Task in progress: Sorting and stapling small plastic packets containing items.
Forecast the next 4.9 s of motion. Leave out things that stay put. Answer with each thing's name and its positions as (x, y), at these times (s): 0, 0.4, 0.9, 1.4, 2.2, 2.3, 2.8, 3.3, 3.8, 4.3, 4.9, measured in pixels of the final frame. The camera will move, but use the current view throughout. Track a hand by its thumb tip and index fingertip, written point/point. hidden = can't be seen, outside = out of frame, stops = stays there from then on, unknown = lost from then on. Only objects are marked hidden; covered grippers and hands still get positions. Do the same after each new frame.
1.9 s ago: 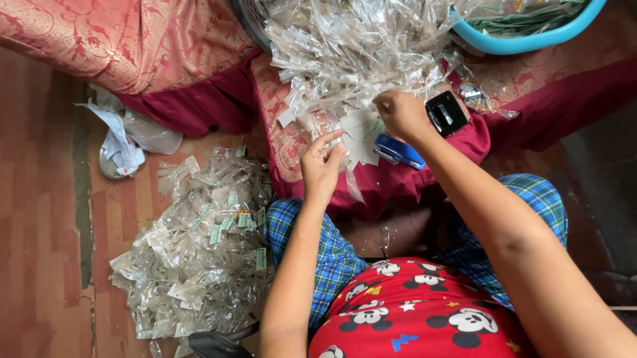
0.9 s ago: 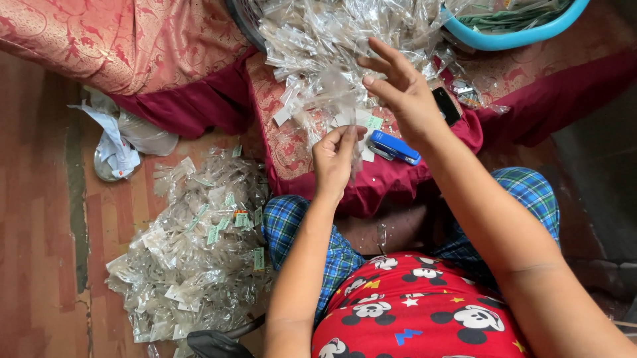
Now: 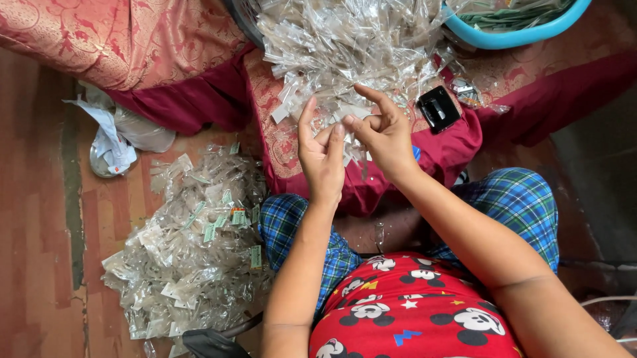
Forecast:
bunch of small clear plastic packets: (353, 147) (355, 148) (347, 150) (329, 177) (367, 158) (376, 165) (347, 143) (354, 147) (357, 168) (332, 167) (351, 129)
left hand: (339, 127)/(312, 98) (344, 130)/(310, 99) (342, 133)/(347, 135) (326, 146)/(330, 148) (374, 145)/(377, 145) (387, 159)/(390, 160) (335, 128)/(343, 132) (346, 127)/(352, 129) (350, 134)/(353, 143) (335, 151)/(336, 158) (355, 127)/(357, 136)
right hand: (347, 120)/(356, 88) (347, 120)/(347, 110) (339, 124)/(339, 125) (374, 97)/(370, 92) (367, 105)/(362, 117) (357, 115)/(349, 105) (348, 128)/(350, 104) (343, 121)/(344, 117) (341, 125)/(342, 124) (383, 84)/(381, 87) (343, 80)/(333, 100)

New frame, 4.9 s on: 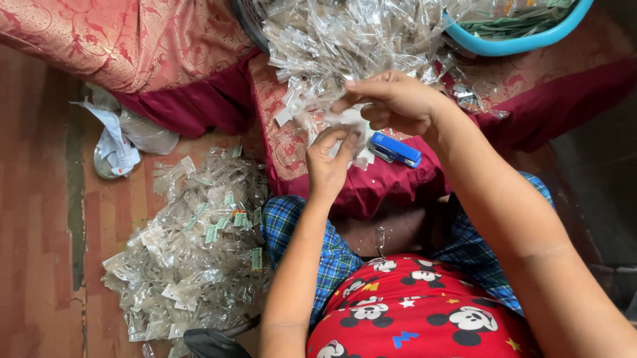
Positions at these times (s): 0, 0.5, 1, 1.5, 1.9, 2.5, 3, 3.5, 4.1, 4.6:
bunch of small clear plastic packets: (353, 134) (375, 169) (358, 165) (353, 151) (340, 150) (391, 143) (345, 154) (329, 170) (366, 146) (370, 122)
left hand: (357, 132)/(359, 140) (377, 152)/(375, 159) (336, 137)/(341, 138) (341, 136)/(348, 140) (317, 132)/(331, 123) (379, 183)/(385, 172) (351, 149)/(351, 148) (328, 151)/(332, 160) (346, 132)/(349, 134) (385, 101)/(383, 102)
right hand: (346, 87)/(337, 106) (345, 107)/(345, 102) (332, 135)/(333, 110) (332, 130)/(334, 124) (340, 138)/(338, 140) (400, 70)/(401, 79) (342, 139)/(338, 138) (375, 119)/(373, 119) (363, 124)/(365, 131) (377, 107)/(377, 97)

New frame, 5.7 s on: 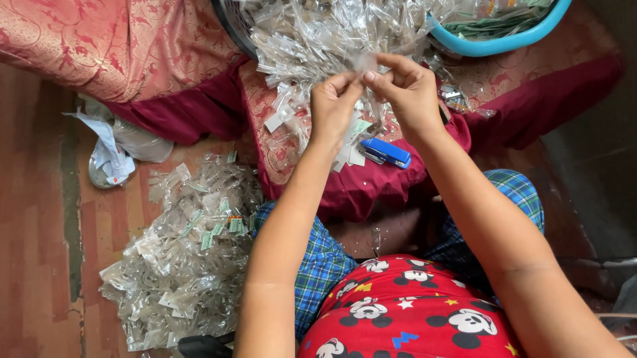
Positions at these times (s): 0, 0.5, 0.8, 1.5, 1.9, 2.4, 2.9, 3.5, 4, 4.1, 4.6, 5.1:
blue stapler: (385, 153) (385, 153) (385, 153) (385, 153) (385, 153) (385, 153) (385, 153) (379, 135) (377, 127) (379, 125) (357, 100) (358, 109)
bunch of small clear plastic packets: (370, 97) (370, 111) (376, 117) (412, 132) (379, 158) (344, 156) (347, 164) (343, 166) (338, 166) (338, 165) (352, 166) (362, 173)
small white header card: (275, 121) (275, 121) (275, 121) (280, 119) (284, 112) (326, 127) (329, 132) (331, 138) (323, 141) (325, 142) (342, 139) (350, 143)
left hand: (369, 78)/(370, 69) (362, 92)/(373, 88) (357, 114)/(362, 106) (275, 125)/(273, 121) (290, 113)/(291, 111) (319, 136)/(318, 117) (328, 144)/(324, 122) (339, 149)/(337, 152) (326, 155)/(326, 156) (329, 153)/(328, 160) (341, 147)/(325, 172) (357, 150)/(344, 169)
right hand: (366, 77)/(370, 57) (365, 84)/(364, 77) (374, 88)/(372, 86) (409, 103)/(408, 103) (370, 116)/(369, 111) (339, 130)/(367, 87) (330, 141)/(354, 98) (331, 143)/(334, 138) (376, 142)/(390, 130) (370, 131)/(383, 127) (348, 83)/(347, 99) (381, 77)/(355, 110)

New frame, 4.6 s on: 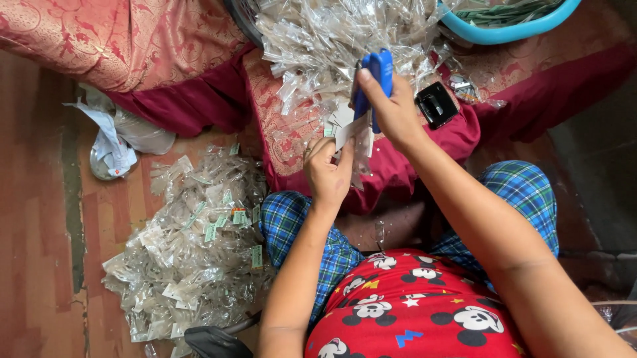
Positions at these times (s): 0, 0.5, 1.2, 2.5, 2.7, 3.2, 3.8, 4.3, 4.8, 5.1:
blue stapler: (374, 89) (372, 100) (381, 138) (421, 107) stops
bunch of small clear plastic packets: (360, 159) (370, 166) (335, 145) hidden hidden hidden hidden hidden hidden hidden
small white header card: (352, 131) (361, 135) (316, 112) hidden hidden hidden hidden hidden hidden hidden
bunch of small clear plastic packets: hidden hidden hidden hidden hidden (322, 107) (325, 115) (347, 134) (337, 150) (342, 154)
left hand: (350, 140)/(333, 165) (366, 143)/(352, 162) (310, 122)/(312, 128) (327, 98)/(328, 88) (322, 102)/(325, 93) (322, 81)/(320, 82) (325, 85)/(290, 65) (351, 111)/(342, 93) (336, 128)/(341, 130) (345, 134)/(348, 133)
right hand: (360, 73)/(357, 90) (393, 67)/(364, 102) (372, 153)/(389, 130) (363, 80)/(363, 69) (351, 71)/(349, 64) (348, 124)/(332, 133) (350, 142)/(333, 147) (339, 104)/(339, 103) (410, 66)/(419, 58) (396, 50)/(389, 37)

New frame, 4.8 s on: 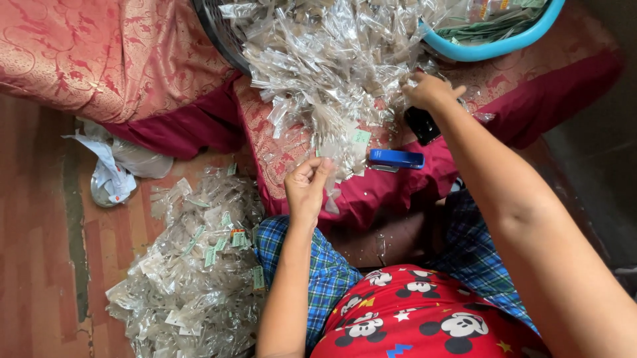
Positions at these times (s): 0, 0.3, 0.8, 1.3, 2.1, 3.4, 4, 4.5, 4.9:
bunch of small clear plastic packets: (330, 179) (335, 182) (330, 134) (353, 151) (345, 161) (334, 139) (363, 147) (351, 153) (354, 155)
left hand: (328, 157)/(333, 159) (337, 163)/(340, 161) (331, 128)/(336, 131) (354, 152)/(358, 154) (336, 147)/(342, 144) (333, 132)/(328, 117) (365, 134)/(367, 133) (343, 130)/(349, 131) (348, 137)/(353, 140)
right hand: (399, 87)/(408, 77) (383, 75)/(376, 63) (352, 145)/(342, 149) (343, 123)/(340, 117) (336, 130)/(335, 129) (359, 80)/(348, 70) (354, 104)/(352, 99) (340, 131)/(339, 122) (333, 133)/(335, 129)

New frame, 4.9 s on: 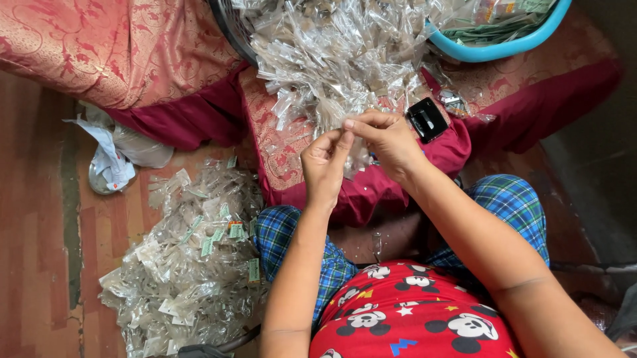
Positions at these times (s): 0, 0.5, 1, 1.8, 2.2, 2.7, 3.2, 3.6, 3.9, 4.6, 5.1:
bunch of small clear plastic packets: (355, 149) (338, 181) (345, 151) (360, 121) (346, 144) (354, 148) (333, 149) (429, 117) (425, 140) (337, 167) (336, 171)
small white header card: hidden hidden hidden hidden hidden hidden hidden hidden (312, 93) (322, 131) (332, 141)
left hand: (351, 131)/(356, 135) (331, 153)/(335, 159) (341, 138)/(345, 145) (367, 120)/(371, 127) (337, 126)/(342, 129) (344, 125)/(352, 129) (383, 144)/(371, 130) (347, 115)/(337, 112) (310, 93)/(308, 96) (308, 147)/(311, 143) (318, 156)/(320, 155)
right hand: (337, 126)/(339, 122) (367, 94)/(371, 81) (364, 89)/(370, 83) (361, 100)/(355, 88) (343, 131)/(347, 110) (345, 119)/(346, 115) (329, 149)/(329, 146) (450, 74)/(436, 81) (428, 87)/(429, 85) (321, 144)/(344, 97) (320, 157)/(323, 146)

